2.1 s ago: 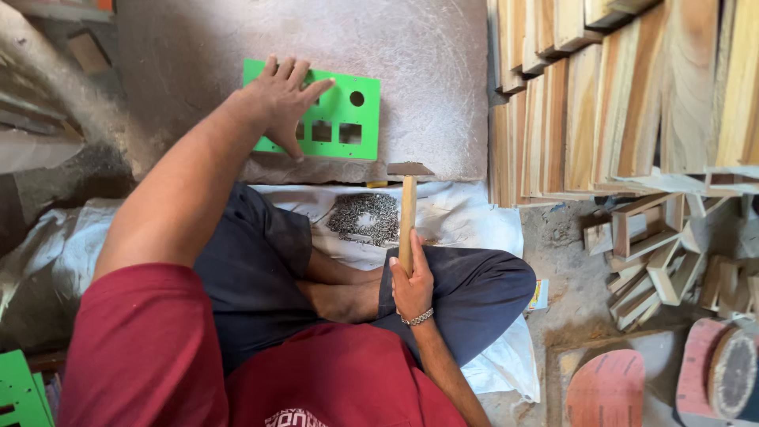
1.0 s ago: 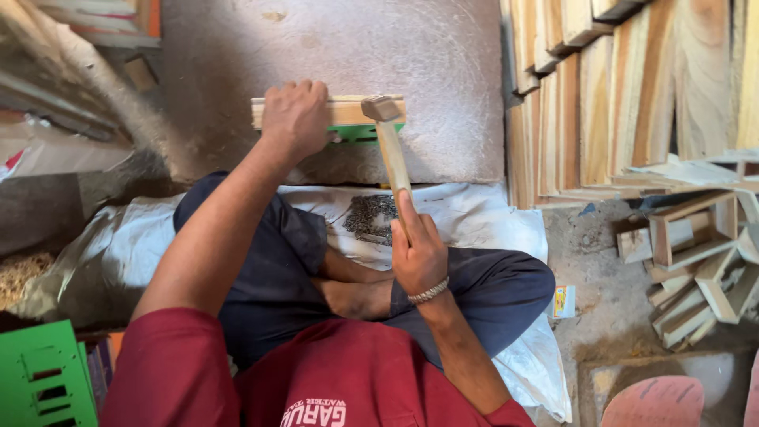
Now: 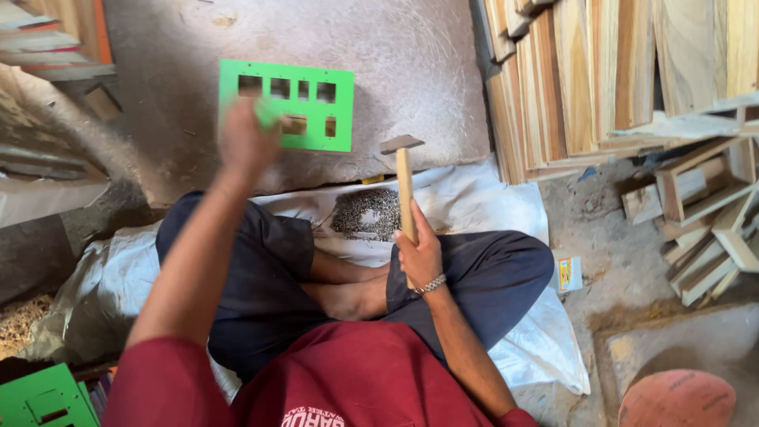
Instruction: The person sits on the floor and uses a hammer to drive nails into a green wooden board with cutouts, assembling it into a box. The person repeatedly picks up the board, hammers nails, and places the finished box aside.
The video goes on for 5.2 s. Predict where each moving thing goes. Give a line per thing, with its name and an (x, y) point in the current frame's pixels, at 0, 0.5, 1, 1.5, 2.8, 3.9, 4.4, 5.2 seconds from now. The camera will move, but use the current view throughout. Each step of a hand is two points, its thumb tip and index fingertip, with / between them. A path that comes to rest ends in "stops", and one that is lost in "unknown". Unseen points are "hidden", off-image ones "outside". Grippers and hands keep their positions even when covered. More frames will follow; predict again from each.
wooden-handled hammer: (404, 192) (395, 183) (403, 169) (403, 170) (405, 167) (363, 105) (360, 108) (474, 30)
left hand: (283, 120)/(263, 102) (270, 108)/(214, 76) (343, 224)/(350, 220) (346, 206)/(344, 198) (329, 72)/(329, 69) (332, 81)/(308, 42) (334, 83)/(305, 43) (320, 81)/(298, 37)
right hand: (396, 234)/(413, 201) (385, 214)/(403, 183) (392, 199)/(409, 175) (392, 199)/(409, 175) (397, 197)/(411, 175) (371, 160)/(378, 125) (373, 164)/(377, 126) (408, 131)/(417, 116)

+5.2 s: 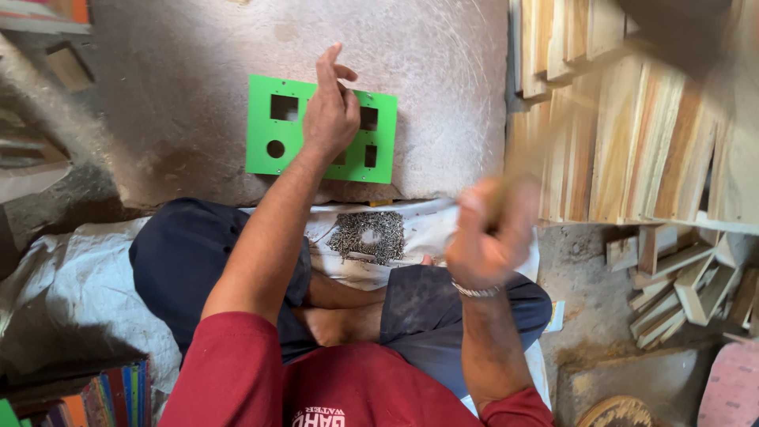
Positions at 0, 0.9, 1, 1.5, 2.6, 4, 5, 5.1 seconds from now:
wooden-handled hammer: (563, 113) (431, 175) (427, 207) (434, 197) (436, 212) (370, 156) (330, 108) (329, 106)
left hand: (347, 96)/(333, 46) (345, 92)/(339, 52) (354, 92)/(347, 55) (393, 249)/(400, 237) (388, 250)/(397, 246) (287, 78)/(287, 73) (283, 76)/(248, 44) (283, 76)/(247, 44)
right hand: (463, 199)/(476, 186) (412, 232)/(436, 198) (412, 239)/(434, 206) (423, 233)/(437, 205) (425, 240)/(436, 212) (376, 217)/(392, 180) (347, 173)/(347, 130) (348, 172)/(349, 130)

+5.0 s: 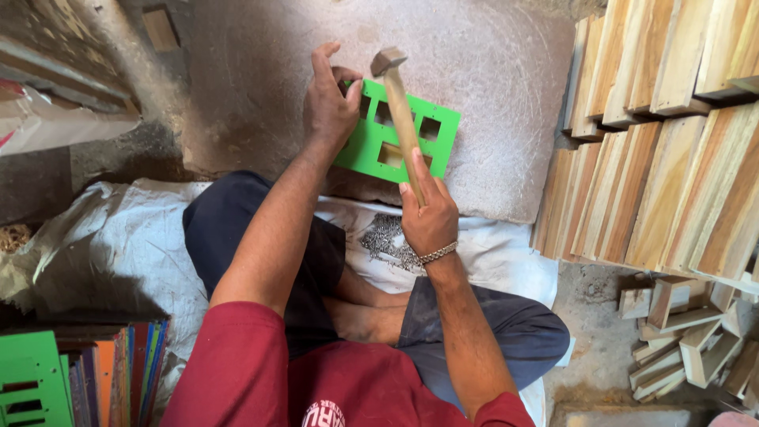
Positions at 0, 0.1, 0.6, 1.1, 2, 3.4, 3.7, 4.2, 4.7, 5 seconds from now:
wooden-handled hammer: (403, 122) (402, 120) (395, 127) (576, 166) (473, 224) (492, 236) (488, 231) (532, 266) (454, 253) (470, 246)
wooden box with green cutout face: (391, 132) (391, 132) (391, 132) (391, 132) (386, 144) (421, 186) (421, 208) (416, 172) (416, 164) (347, 152)
left hand: (357, 82)/(336, 46) (357, 82)/(335, 46) (355, 84)/(332, 46) (338, 82)/(331, 61) (329, 97)/(293, 74) (422, 173)/(420, 135) (412, 194)/(383, 115) (407, 173)/(368, 136) (402, 172)/(369, 136) (320, 148)/(318, 160)
right hand: (403, 185)/(415, 146) (403, 185)/(416, 146) (398, 191)/(408, 151) (417, 188)/(435, 162) (441, 267)/(470, 241) (483, 307)/(512, 268) (480, 300)/(509, 264) (508, 354)/(552, 321) (456, 313)/(480, 278) (451, 296)/(477, 255)

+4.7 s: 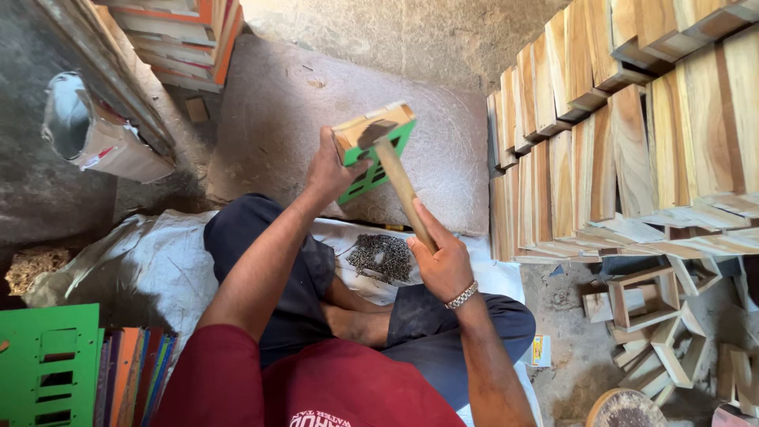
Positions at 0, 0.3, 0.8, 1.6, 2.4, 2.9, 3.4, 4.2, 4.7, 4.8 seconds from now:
wooden-handled hammer: (398, 184) (427, 213) (435, 237) (429, 226) (410, 237) (404, 222) (410, 221) (419, 226) (420, 232) (423, 231)
wooden box with green cutout face: (374, 148) (331, 155) (350, 160) (363, 119) hidden hidden hidden hidden hidden hidden
open wooden box frame: hidden hidden hidden hidden outside outside outside (306, 162) (315, 170) (326, 161)
left hand: (368, 164)/(341, 138) (309, 156)/(309, 172) (288, 183)/(306, 178) (334, 179)/(353, 165) (371, 11)/outside (630, 96)/outside outside (345, 202)/(333, 188) (317, 142)/(309, 134) (326, 153)/(321, 135)
right hand: (411, 239)/(419, 199) (419, 258)/(436, 224) (423, 263)/(441, 240) (420, 249)/(435, 230) (397, 261)/(414, 241) (393, 245)/(409, 226) (399, 239)/(413, 221) (404, 242)/(420, 229) (410, 245)/(407, 246) (411, 243)/(410, 244)

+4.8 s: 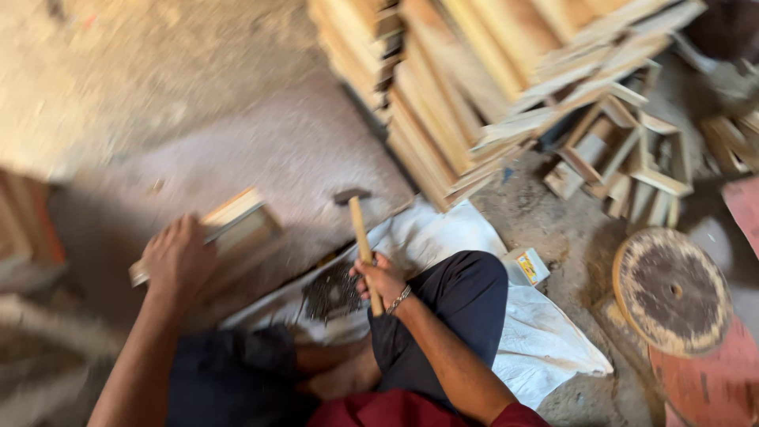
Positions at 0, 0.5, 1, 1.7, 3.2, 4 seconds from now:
wooden-handled hammer: (362, 241) (340, 172) (336, 243) (276, 234) (342, 221) (380, 199)
open wooden box frame: (213, 255) (216, 224) (219, 225) (282, 192) (232, 209) (237, 211)
left hand: (214, 244)/(195, 233) (219, 219)/(214, 211) (233, 226)/(203, 191) (257, 227)/(239, 217) (207, 193)/(198, 185) (192, 301)/(193, 302)
right hand: (357, 261)/(359, 260) (349, 246)/(359, 213) (349, 287)/(350, 251) (297, 298)/(292, 264) (348, 268)/(354, 226) (378, 243)/(390, 208)

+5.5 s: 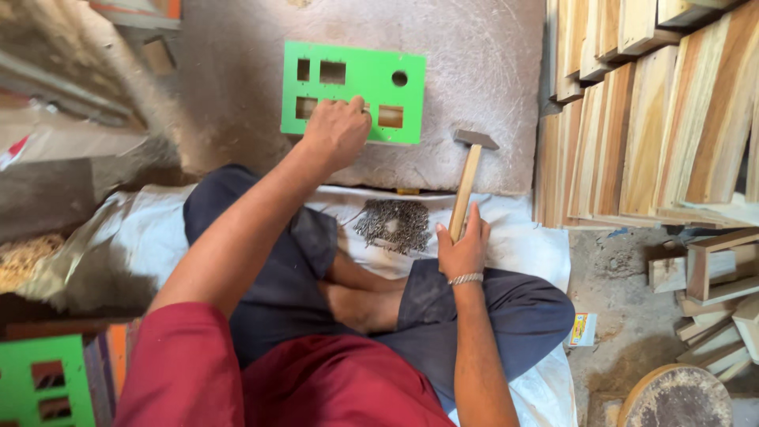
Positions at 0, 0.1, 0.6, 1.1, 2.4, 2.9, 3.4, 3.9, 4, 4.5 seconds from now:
open wooden box frame: (352, 104) (352, 104) (352, 104) (352, 104) (351, 88) (346, 96) stops
green cutout panel: (353, 93) (352, 88) (354, 78) (350, 70) (351, 78) (347, 89) stops
left hand: (357, 131)/(359, 124) (363, 137)/(356, 123) (292, 38)/(292, 24) (292, 34)/(297, 43) (279, 74)/(284, 72) (386, 228)/(388, 219) (386, 237)/(384, 236) (374, 92)/(375, 86) (385, 64)/(386, 60) (398, 47)/(402, 45)
right hand: (439, 228)/(476, 203) (440, 221)/(478, 197) (390, 141)/(399, 99) (388, 125)/(386, 98) (404, 103)/(436, 76) (443, 218)/(481, 197) (442, 223)/(462, 209) (437, 214)/(454, 197) stops

